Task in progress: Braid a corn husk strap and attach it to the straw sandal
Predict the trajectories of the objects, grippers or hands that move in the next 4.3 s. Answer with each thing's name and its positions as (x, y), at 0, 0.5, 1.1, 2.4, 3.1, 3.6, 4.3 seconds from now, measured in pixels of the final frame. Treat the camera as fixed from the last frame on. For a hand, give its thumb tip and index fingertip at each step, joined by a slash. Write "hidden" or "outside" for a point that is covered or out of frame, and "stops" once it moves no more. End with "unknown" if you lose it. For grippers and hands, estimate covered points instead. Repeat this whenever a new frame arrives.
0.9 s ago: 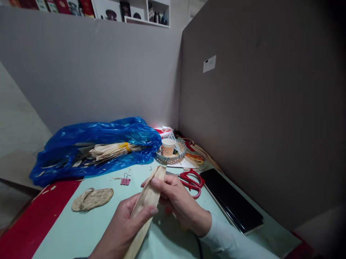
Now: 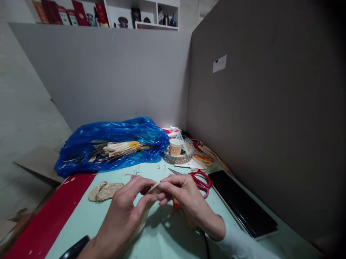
long corn husk strip: (146, 209) (139, 220) (140, 225) (138, 221) (153, 204) (101, 232) (111, 220)
pink binder clip: (135, 177) (135, 177) (135, 177) (135, 177) (135, 177) (135, 177) (143, 174)
left hand: (157, 190)/(158, 189) (154, 189)/(149, 202) (160, 189)/(155, 193) (160, 196)/(157, 208) (159, 202)/(151, 218) (123, 185)/(122, 198) (134, 183)/(133, 196)
right hand: (157, 183)/(155, 192) (154, 194)/(158, 202) (157, 190)/(156, 183) (158, 192)/(149, 194) (164, 206)/(161, 211) (136, 173)/(137, 174) (144, 169)/(143, 172)

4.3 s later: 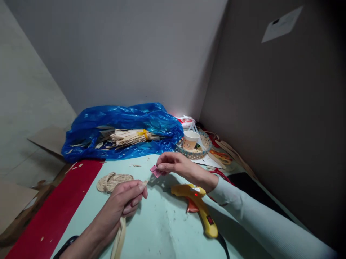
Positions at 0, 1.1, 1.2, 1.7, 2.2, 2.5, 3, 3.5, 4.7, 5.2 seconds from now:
long corn husk strip: (122, 224) (144, 243) (143, 245) (145, 245) (169, 229) (173, 213) (182, 218) (179, 223) (182, 227) (183, 236)
pink binder clip: (156, 171) (178, 182) (178, 181) (176, 183) (185, 174) (176, 162) (177, 163) (175, 164) (174, 168) (171, 170)
left hand: (147, 182)/(146, 196) (176, 185)/(177, 196) (177, 186)/(179, 196) (177, 187)/(175, 200) (186, 196)/(183, 191) (179, 191)/(169, 175) (184, 190)/(176, 189) (180, 193)/(174, 188) (182, 196)/(175, 196) (183, 201)/(176, 200)
right hand: (157, 166)/(156, 168) (185, 180)/(181, 178) (184, 181)/(181, 178) (182, 183)/(175, 179) (190, 165)/(184, 163) (179, 188)/(174, 184) (181, 192)/(181, 189) (174, 198)/(178, 191) (177, 198)/(178, 193) (178, 203)/(175, 199)

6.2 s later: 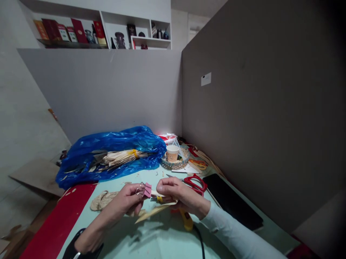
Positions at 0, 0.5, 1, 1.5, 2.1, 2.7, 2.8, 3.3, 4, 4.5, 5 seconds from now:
long corn husk strip: (158, 209) (177, 206) (165, 222) (160, 221) (159, 223) (156, 224) (155, 224) (151, 223) (150, 222) (155, 222) (158, 227)
pink binder clip: (147, 191) (152, 178) (146, 179) (146, 179) (147, 183) (144, 185) (145, 185) (152, 180) (152, 180) (152, 181) (155, 182)
left hand: (151, 190)/(148, 199) (150, 186)/(152, 193) (154, 183)/(153, 185) (153, 182)/(153, 184) (154, 193)/(154, 189) (151, 198)/(153, 190) (152, 199)/(154, 191) (154, 196)/(152, 193) (155, 194)/(151, 191) (157, 195)/(153, 191) (160, 197)/(161, 186)
right hand: (157, 189)/(163, 193) (162, 178)/(170, 183) (150, 193)/(155, 195) (153, 196)/(154, 200) (152, 200)/(154, 202) (151, 204)/(150, 202) (151, 205)/(150, 204) (149, 198)/(153, 200) (150, 195)/(153, 199) (154, 199)/(156, 199) (156, 203)/(155, 200)

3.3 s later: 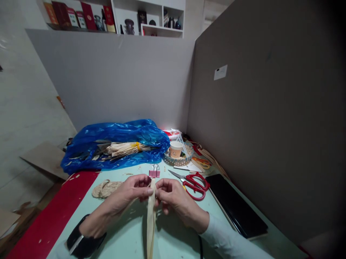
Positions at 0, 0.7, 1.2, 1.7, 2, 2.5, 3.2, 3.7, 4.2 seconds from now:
long corn husk strip: (151, 216) (149, 215) (154, 215) (158, 220) (157, 221) (158, 213) (155, 200) (154, 196) (154, 196)
pink binder clip: (155, 173) (154, 173) (154, 175) (157, 176) (157, 178) (153, 174) (156, 181) (155, 175) (156, 180)
left hand: (155, 189)/(153, 187) (156, 188)/(152, 185) (158, 189)/(155, 185) (162, 192)/(163, 181) (165, 192)/(167, 181) (160, 188)/(157, 180) (161, 191)/(162, 183) (158, 184)/(162, 181) (155, 195)/(160, 185)
right hand: (151, 192)/(154, 193) (152, 189)/(154, 193) (155, 192)/(157, 193) (157, 196)/(156, 194) (157, 200)/(156, 197) (151, 191)/(157, 191) (153, 199)/(157, 197) (150, 195)/(160, 197) (149, 197)/(155, 197)

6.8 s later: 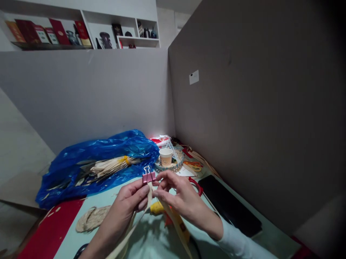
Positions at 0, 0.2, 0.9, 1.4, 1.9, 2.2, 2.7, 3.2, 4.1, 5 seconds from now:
long corn husk strip: (150, 200) (155, 215) (136, 219) (144, 214) (134, 220) (141, 207) (160, 214) (145, 211) (145, 213) (148, 214)
pink binder clip: (149, 177) (151, 180) (152, 181) (152, 180) (154, 186) (160, 173) (153, 176) (147, 180) (152, 182) (154, 182)
left hand: (154, 183)/(160, 183) (157, 185)/(160, 183) (156, 185)/(150, 189) (153, 185)/(147, 194) (159, 191)/(163, 194) (151, 184)/(152, 190) (151, 191)/(159, 188) (155, 190)/(159, 186) (156, 186)/(155, 199) (157, 185)/(157, 187)
right hand: (151, 194)/(152, 183) (153, 196)/(152, 189) (157, 194)/(152, 198) (153, 186)/(153, 186) (153, 195)/(158, 195) (158, 179)/(165, 183) (157, 191)/(154, 192) (159, 194)/(154, 191) (160, 185)/(158, 192) (153, 188)/(157, 199)

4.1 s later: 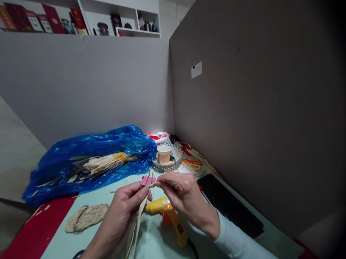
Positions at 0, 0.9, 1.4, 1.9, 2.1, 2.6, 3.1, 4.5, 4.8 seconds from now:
long corn husk strip: (139, 214) (143, 216) (149, 207) (144, 201) (140, 217) (147, 219) (148, 189) (154, 196) (169, 213)
pink binder clip: (149, 181) (151, 181) (145, 179) (148, 181) (143, 176) (154, 174) (153, 175) (152, 182) (157, 173)
left hand: (153, 185)/(151, 199) (154, 184)/(154, 186) (149, 183)/(149, 190) (151, 183)/(150, 184) (149, 180)/(149, 180) (157, 187)/(157, 177) (152, 188)/(151, 187) (156, 208)/(163, 197) (169, 211)/(171, 200)
right hand: (157, 184)/(155, 192) (149, 188)/(154, 199) (155, 195)/(154, 204) (147, 208)/(144, 199) (151, 192)/(150, 189) (152, 180)/(150, 184) (154, 180)/(158, 192) (153, 187)/(157, 196) (158, 174)/(160, 185)

